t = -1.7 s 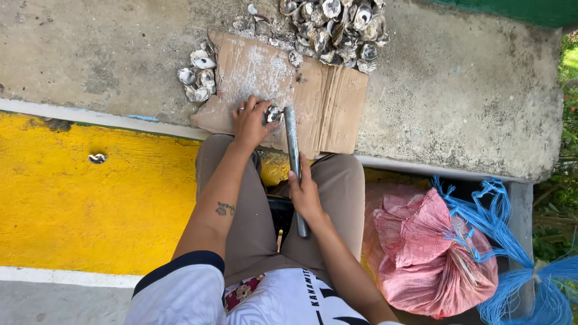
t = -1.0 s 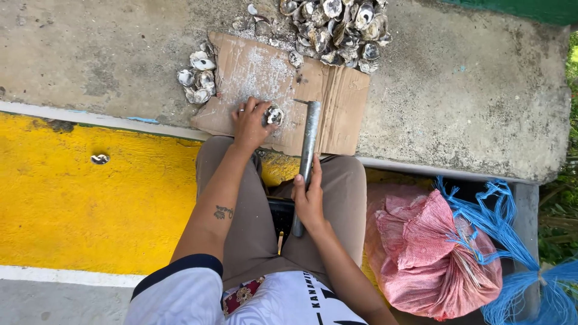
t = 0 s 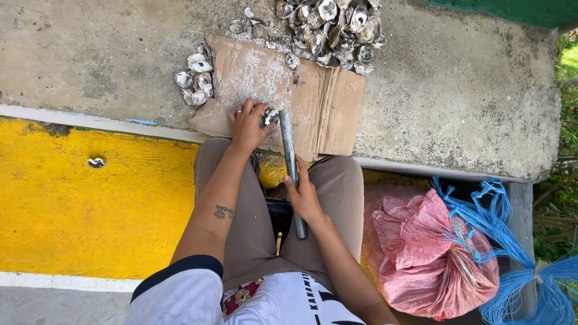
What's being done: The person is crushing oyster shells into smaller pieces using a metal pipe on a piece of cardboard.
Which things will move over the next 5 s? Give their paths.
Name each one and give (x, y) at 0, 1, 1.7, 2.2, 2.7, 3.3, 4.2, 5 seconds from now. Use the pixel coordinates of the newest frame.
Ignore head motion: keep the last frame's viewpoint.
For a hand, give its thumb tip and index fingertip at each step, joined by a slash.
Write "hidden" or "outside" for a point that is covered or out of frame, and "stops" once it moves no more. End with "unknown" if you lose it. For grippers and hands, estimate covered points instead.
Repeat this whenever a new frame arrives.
metal pipe with spike: (293, 174) (315, 173) (315, 175) (318, 175) (319, 178) (316, 171) (316, 167) (310, 174)
cream oyster shell with dark patch: hidden hidden hidden hidden hidden hidden (308, 52) (274, 117)
left hand: (273, 130)/(267, 105) (274, 130)/(266, 103) (258, 101)/(272, 108) (264, 99)/(273, 114) outside (293, 55)/(291, 52) (302, 51)/(300, 51) (272, 127)/(274, 102)
right hand: (286, 178)/(299, 156) (313, 169)/(323, 156) (312, 170)/(323, 158) (312, 171)/(326, 158) (312, 174)/(325, 161) (308, 168)/(323, 154) (307, 164)/(323, 151) (303, 177)/(318, 155)

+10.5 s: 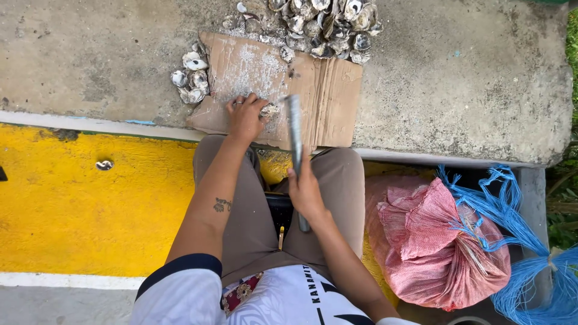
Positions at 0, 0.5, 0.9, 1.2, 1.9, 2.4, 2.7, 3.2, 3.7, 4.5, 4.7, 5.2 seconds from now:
metal pipe with spike: (298, 162) (299, 165) (297, 166) (308, 156) (302, 158) (307, 156) (302, 159) (294, 167) (292, 168) (292, 168) (305, 165) (294, 169)
right hand: (290, 169)/(307, 145) (292, 169)/(305, 145) (291, 170)/(304, 147) (299, 164)/(319, 142) (295, 167)/(314, 144) (298, 167)/(319, 145) (295, 167)/(311, 145) (290, 173)/(302, 151) (286, 173)/(299, 149) (285, 175)/(301, 153) (296, 169)/(309, 148) (285, 175)/(301, 153)

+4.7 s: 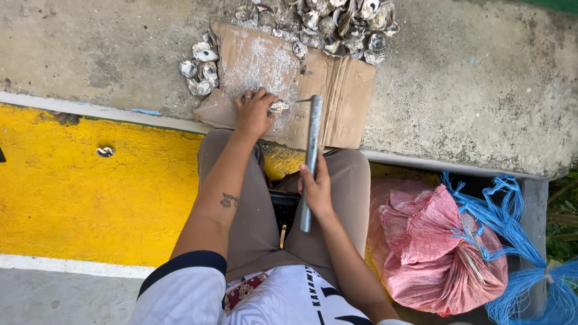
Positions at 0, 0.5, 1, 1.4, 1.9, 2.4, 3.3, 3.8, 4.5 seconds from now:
metal pipe with spike: (311, 163) (300, 166) (298, 166) (298, 167) (299, 166) (304, 164) (297, 168) stops
right hand: (302, 166)/(316, 146) (291, 172)/(307, 151) (291, 171)/(305, 151) (292, 173)/(308, 156) (292, 169)/(304, 151) (297, 171)/(312, 151) (292, 173)/(304, 154) (284, 174)/(300, 154) (291, 173)/(303, 153)

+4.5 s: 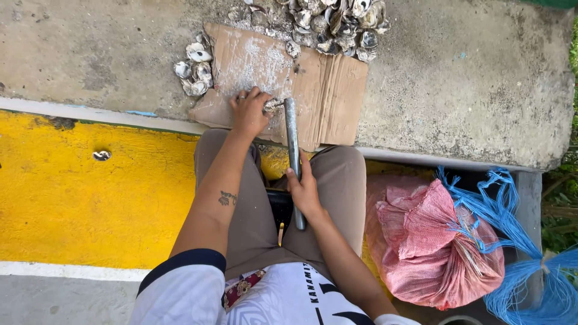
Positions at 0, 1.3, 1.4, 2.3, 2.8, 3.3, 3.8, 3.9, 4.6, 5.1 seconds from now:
metal pipe with spike: (294, 163) (307, 162) (307, 160) (310, 159) (310, 153) (314, 152) (311, 154) (310, 155) (310, 158) (309, 161)
rough gray oyster shell: hidden hidden hidden hidden hidden hidden (317, 32) (307, 40) (270, 89) (286, 102)
left hand: (271, 118)/(270, 98) (263, 96)/(270, 89) (263, 96)/(274, 90) outside (318, 46)/(327, 29) (337, 33)/(347, 28) (308, 25)/(307, 31) (297, 34)/(294, 42) (265, 99)/(266, 83) (287, 120)/(282, 87)
right hand: (289, 169)/(300, 149) (300, 163)/(313, 148) (299, 162)/(312, 148) (302, 160)/(315, 145) (302, 153)/(316, 141) (305, 151)/(317, 140) (300, 154)/(316, 140) (299, 155)/(315, 141) (300, 160)/(313, 146) (299, 161)/(313, 147)

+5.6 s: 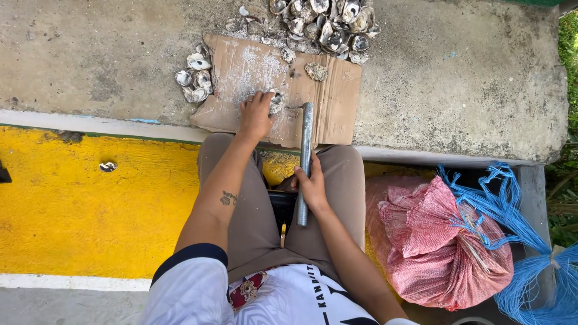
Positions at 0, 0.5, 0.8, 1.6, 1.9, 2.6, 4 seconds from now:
metal pipe with spike: (305, 164) (299, 163) (301, 162) (297, 160) (303, 152) (299, 155) (303, 160)
left hand: (274, 118)/(272, 94) (267, 114)/(259, 84) (267, 114)/(252, 100) (266, 106)/(258, 98) (267, 107)/(257, 99) (268, 108)/(258, 102) (281, 125)/(273, 94)

